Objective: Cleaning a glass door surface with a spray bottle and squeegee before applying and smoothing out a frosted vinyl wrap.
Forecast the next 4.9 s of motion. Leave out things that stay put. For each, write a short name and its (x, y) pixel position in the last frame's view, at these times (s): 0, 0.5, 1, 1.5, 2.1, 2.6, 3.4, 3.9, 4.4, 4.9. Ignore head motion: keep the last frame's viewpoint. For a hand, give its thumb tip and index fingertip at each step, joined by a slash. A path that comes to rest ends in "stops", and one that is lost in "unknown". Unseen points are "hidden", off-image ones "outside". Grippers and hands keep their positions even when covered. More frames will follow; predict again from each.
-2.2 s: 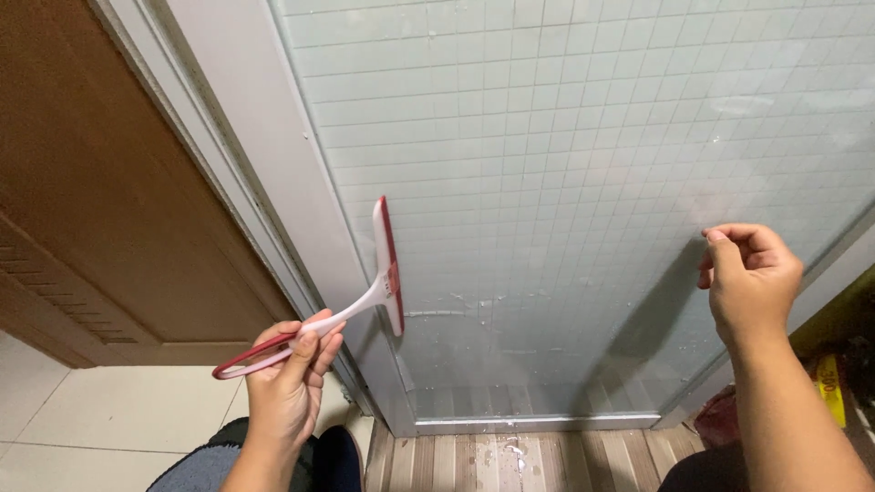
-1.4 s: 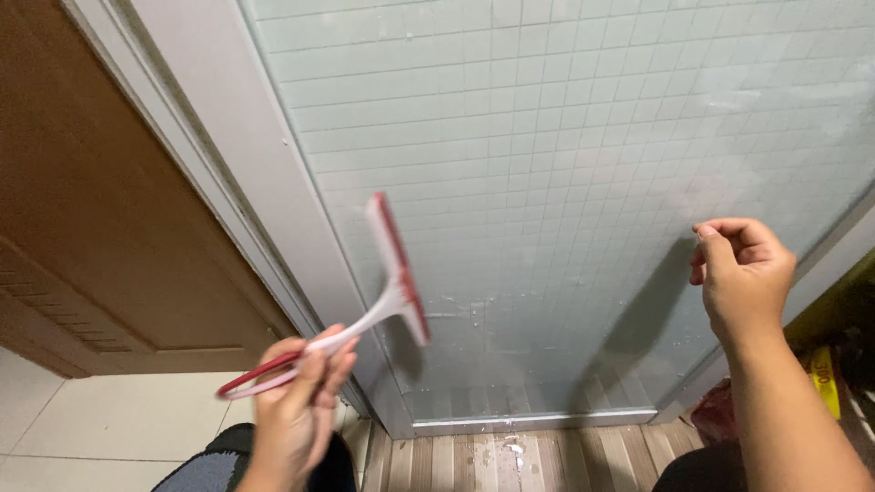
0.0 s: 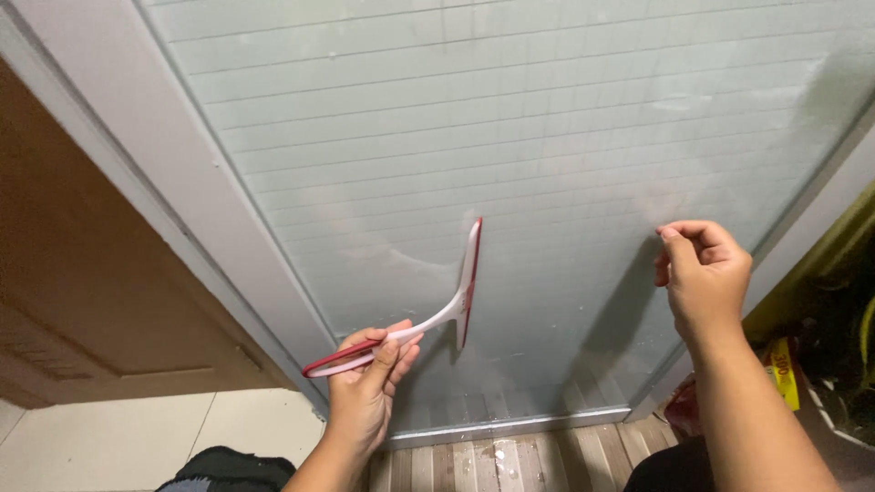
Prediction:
red and white squeegee: (454, 307) (385, 321) (329, 330) (403, 350) (470, 334) (576, 350) (617, 301) (615, 324) (602, 349) (594, 367)
left hand: (392, 343)/(383, 336) (321, 367)/(312, 360) (263, 388)/(250, 382) (323, 396)/(316, 391) (412, 378)/(407, 364) (389, 368)/(437, 368) (489, 391)/(486, 361) (548, 352)/(549, 300) (511, 361)/(531, 296) (467, 416)/(458, 409)
right hand: (667, 229)/(665, 237) (660, 229)/(656, 239) (648, 231)/(643, 242) (627, 289)/(614, 288) (467, 409)/(430, 390) (547, 373)/(518, 389) (597, 323)/(592, 346) (597, 347)/(597, 371) (591, 373)/(602, 397) (587, 385)/(613, 404)

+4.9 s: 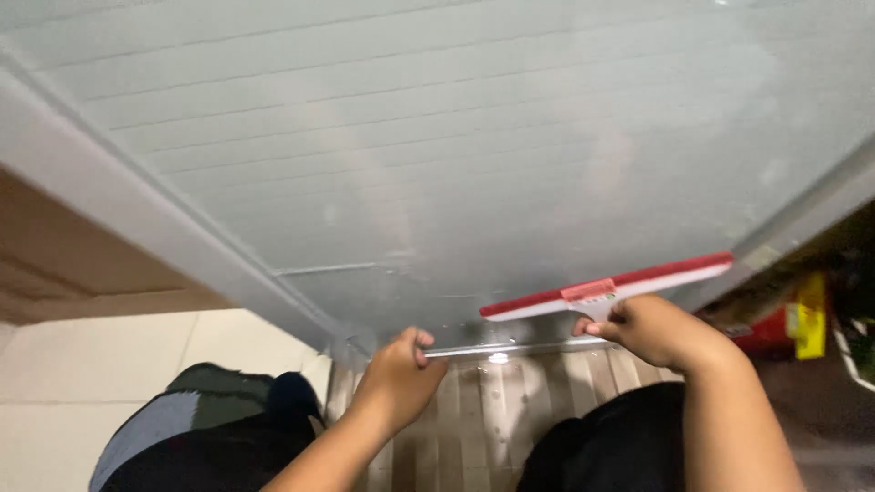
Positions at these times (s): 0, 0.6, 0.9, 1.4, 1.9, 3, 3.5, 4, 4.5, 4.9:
red and white squeegee: (595, 306) (562, 325) (564, 328) (567, 331) (567, 329) (605, 263) (732, 347) (806, 365) outside hidden
frosted vinyl sheet with grid backing: (479, 144) (479, 144) (479, 144) (479, 144) (490, 157) (486, 98) (496, 40) outside outside outside
left hand: (441, 361)/(432, 350) (374, 370)/(352, 345) (378, 361)/(358, 348) (376, 352)/(355, 341) (363, 343)/(360, 344) (407, 335)/(398, 343) (338, 264)/(321, 275) (272, 106)/(339, 67) outside outside
right hand: (584, 327)/(612, 347) (559, 346)/(568, 355) (555, 349)/(564, 364) (559, 354)/(575, 367) (565, 352)/(565, 363) (601, 281)/(586, 292) (706, 309)/(700, 324) (705, 350)/(706, 321) outside unknown

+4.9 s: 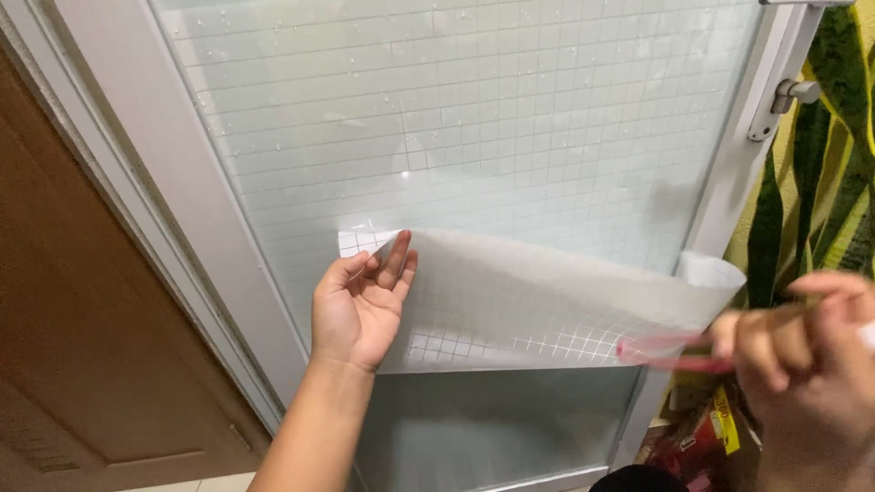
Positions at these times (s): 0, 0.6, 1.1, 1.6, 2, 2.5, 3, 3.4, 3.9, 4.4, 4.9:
red and white squeegee: (779, 344) (592, 304) (567, 186) (563, 156) (650, 254) (601, 319) (619, 305) (679, 134) (519, 469) (516, 390) (515, 390)
frosted vinyl sheet with grid backing: (492, 225) (502, 203) (474, 162) (458, 126) (474, 132) stops
left hand: (367, 259)/(360, 271) (284, 183)/(287, 190) (153, 85)/(223, 91) (467, 238)/(472, 176) (472, 243)/(479, 167) (472, 246)/(480, 166) (462, 244)/(476, 161) (456, 219)/(458, 142) (469, 405)/(476, 386) (440, 411)/(447, 404) (409, 422)/(421, 418)
right hand: (833, 302)/(800, 283) (608, 304)/(609, 263) (578, 188)/(585, 136) (561, 156)/(580, 97) (645, 269)/(635, 250) (591, 340)/(598, 316) (622, 299)/(635, 271) (648, 110)/(657, 117) (531, 486)/(535, 466) (521, 394)/(527, 411) (516, 396)/(514, 416)

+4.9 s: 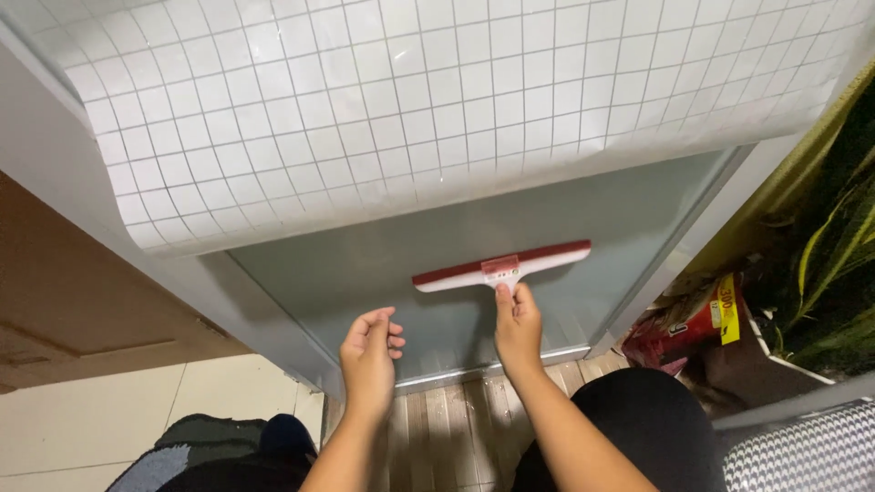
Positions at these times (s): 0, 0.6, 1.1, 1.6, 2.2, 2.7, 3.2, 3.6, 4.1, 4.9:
red and white squeegee: (503, 280) (511, 329) (506, 309) (498, 354) (492, 376) (501, 386) (466, 388) (482, 357) (494, 350) (519, 345)
left hand: (380, 318)/(395, 313) (400, 336)/(409, 331) (394, 353)/(399, 345) (386, 369)/(392, 363) (387, 376)/(395, 378) (391, 372)/(398, 379) (367, 379)/(378, 371) (382, 342)/(397, 338) (325, 335)/(342, 330) (329, 326)/(344, 319)
right hand: (504, 287)/(500, 307) (520, 335)/(504, 361) (505, 309)/(493, 325) (495, 360)/(487, 370) (488, 377)/(491, 384) (510, 414)/(508, 411) (473, 384)/(477, 402) (489, 368)/(500, 391) (502, 358)/(505, 383) (524, 348)/(526, 383)

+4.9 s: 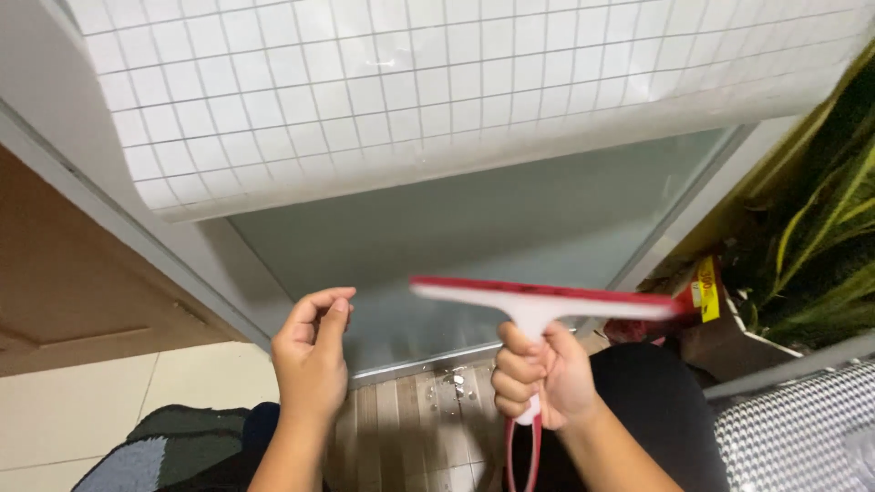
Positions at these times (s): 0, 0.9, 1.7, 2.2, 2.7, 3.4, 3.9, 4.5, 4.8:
red and white squeegee: (530, 318) (571, 324) (656, 278) (561, 310) (495, 327) (587, 304) (662, 274) outside hidden
left hand: (338, 302)/(352, 295) (312, 294)/(323, 280) (284, 298)/(300, 286) (357, 309)/(366, 295) (471, 330)/(484, 352) (379, 301)/(382, 287) (301, 293)/(305, 280) outside unknown
right hand: (536, 322)/(538, 356) (561, 298)/(560, 328) (657, 288)/(645, 294) (550, 323)/(542, 312) (510, 336)/(501, 366) (582, 320)/(574, 332) (649, 284)/(655, 309) outside outside

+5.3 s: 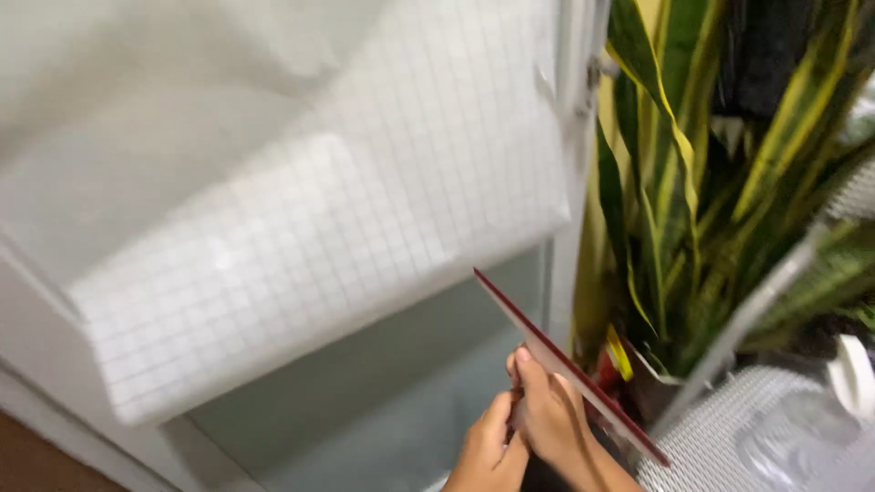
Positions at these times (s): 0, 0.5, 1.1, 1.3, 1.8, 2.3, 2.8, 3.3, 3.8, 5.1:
red and white squeegee: (554, 369) (518, 420) (420, 467) (357, 471) outside outside outside outside outside outside
clear spray bottle with white trigger head: (809, 426) (834, 434) (670, 383) (529, 405) (514, 388) (446, 427) (399, 472) (513, 402) (481, 454) (549, 342)
left hand: (533, 424)/(535, 393) (513, 460)/(507, 480) outside outside outside outside outside outside outside outside
right hand: (524, 355)/(519, 391) (858, 382)/outside (638, 366)/(644, 337) (497, 378)/(496, 362) (484, 373)/(476, 364) (401, 421)/(393, 412) (350, 471)/(339, 467) (484, 380)/(483, 368) (447, 431)/(447, 418) (518, 323)/(513, 308)

